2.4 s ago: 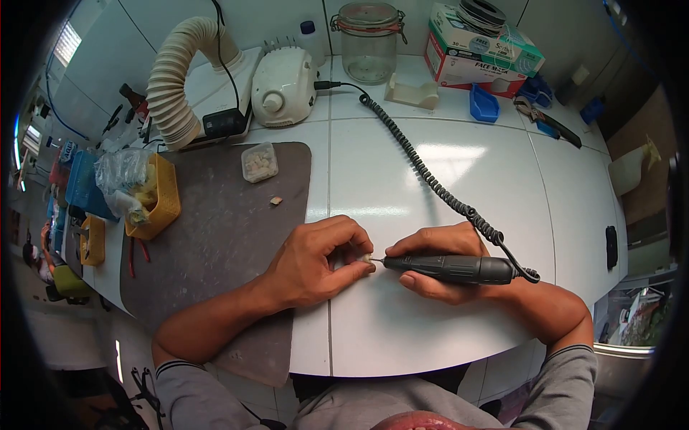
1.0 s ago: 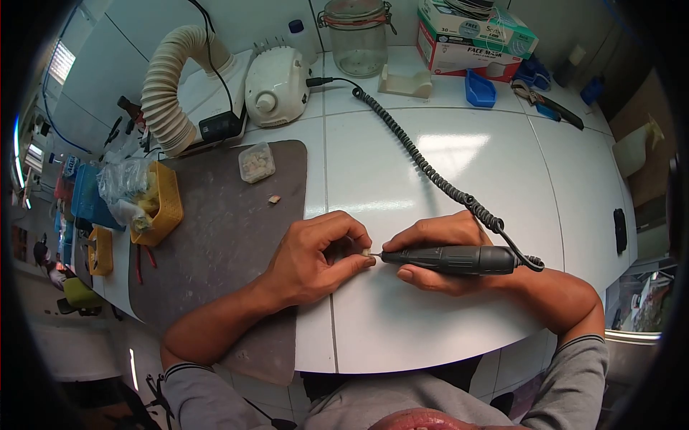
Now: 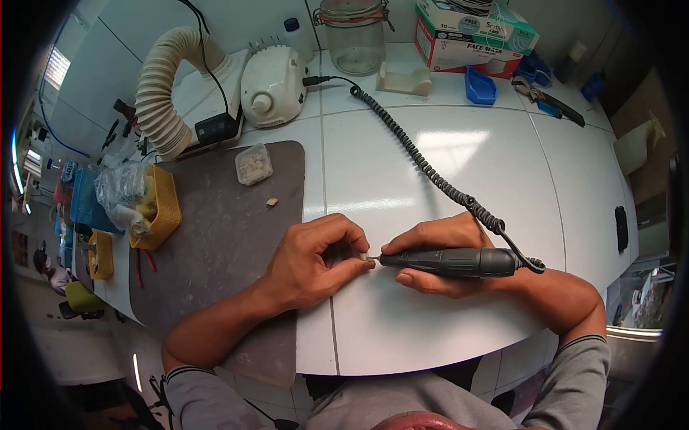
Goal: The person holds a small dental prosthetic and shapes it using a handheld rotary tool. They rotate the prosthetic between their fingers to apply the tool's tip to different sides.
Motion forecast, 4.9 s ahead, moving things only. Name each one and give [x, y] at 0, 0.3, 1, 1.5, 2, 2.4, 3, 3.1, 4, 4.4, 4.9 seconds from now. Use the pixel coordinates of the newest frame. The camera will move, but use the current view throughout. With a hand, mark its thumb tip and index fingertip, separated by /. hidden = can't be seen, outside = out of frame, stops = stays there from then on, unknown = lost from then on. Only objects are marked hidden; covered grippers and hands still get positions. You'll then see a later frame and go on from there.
black rotary tool handpiece with coiled cord: [450, 262] [450, 262] [451, 262] [452, 264] [464, 254] [465, 250] [463, 249] [463, 250] [452, 263] [460, 253] [458, 254]
right hand: [401, 278]/[391, 255] [401, 280]/[390, 253] [403, 279]/[390, 253] [405, 277]/[392, 256] [418, 272]/[403, 245] [416, 269]/[403, 246] [416, 269]/[401, 244] [413, 270]/[399, 246] [405, 276]/[393, 252] [415, 272]/[399, 244] [412, 273]/[397, 245]

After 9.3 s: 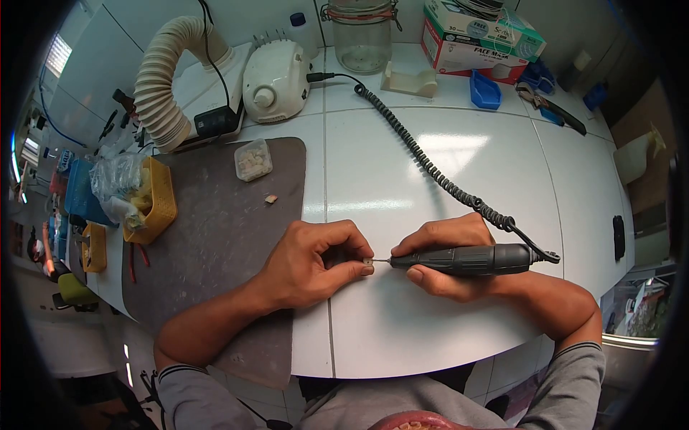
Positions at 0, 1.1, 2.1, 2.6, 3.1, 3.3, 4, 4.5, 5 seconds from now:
black rotary tool handpiece with coiled cord: [461, 259] [461, 260] [460, 262] [461, 261] [461, 261] [460, 264] [462, 260] [472, 244] [471, 237]
small ivory dental prosthetic: [367, 261] hidden [367, 262] [367, 262] [368, 263] [368, 263] [368, 262] [367, 248] [365, 247]
right hand: [413, 274]/[400, 254] [414, 275]/[401, 255] [414, 276]/[400, 256] [414, 276]/[400, 257] [413, 275]/[399, 256] [412, 278]/[398, 259] [415, 274]/[400, 256] [423, 257]/[410, 237] [425, 250]/[408, 231]

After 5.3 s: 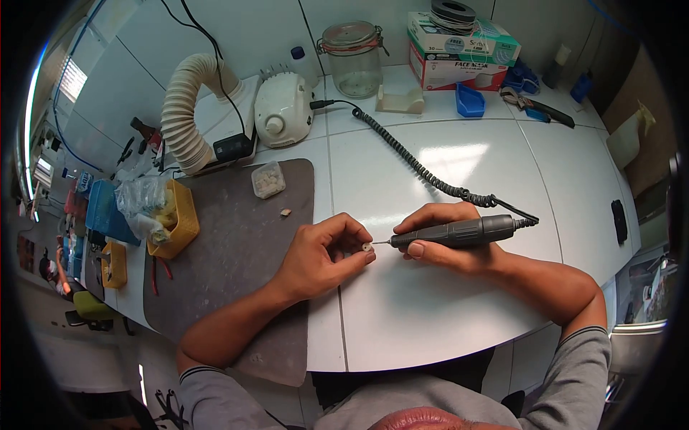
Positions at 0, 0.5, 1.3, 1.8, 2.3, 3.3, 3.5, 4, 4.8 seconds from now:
black rotary tool handpiece with coiled cord: [454, 233] [449, 238] [447, 240] [445, 242] stops

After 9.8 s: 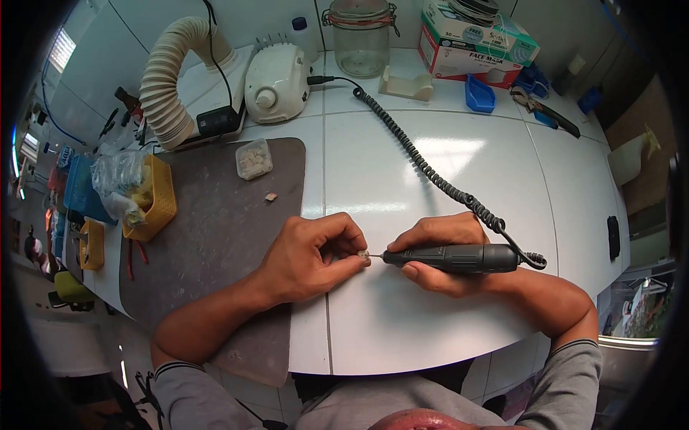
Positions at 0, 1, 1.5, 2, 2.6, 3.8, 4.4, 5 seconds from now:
black rotary tool handpiece with coiled cord: [452, 258] [450, 259] [451, 257] [451, 259] [450, 258] [452, 259] [468, 235] [459, 247]
right hand: [407, 271]/[395, 250] [405, 270]/[395, 249] [403, 271]/[394, 249] [403, 272]/[394, 250] [403, 270]/[395, 251] [407, 269]/[397, 249] [425, 239]/[409, 224] [413, 259]/[400, 236]

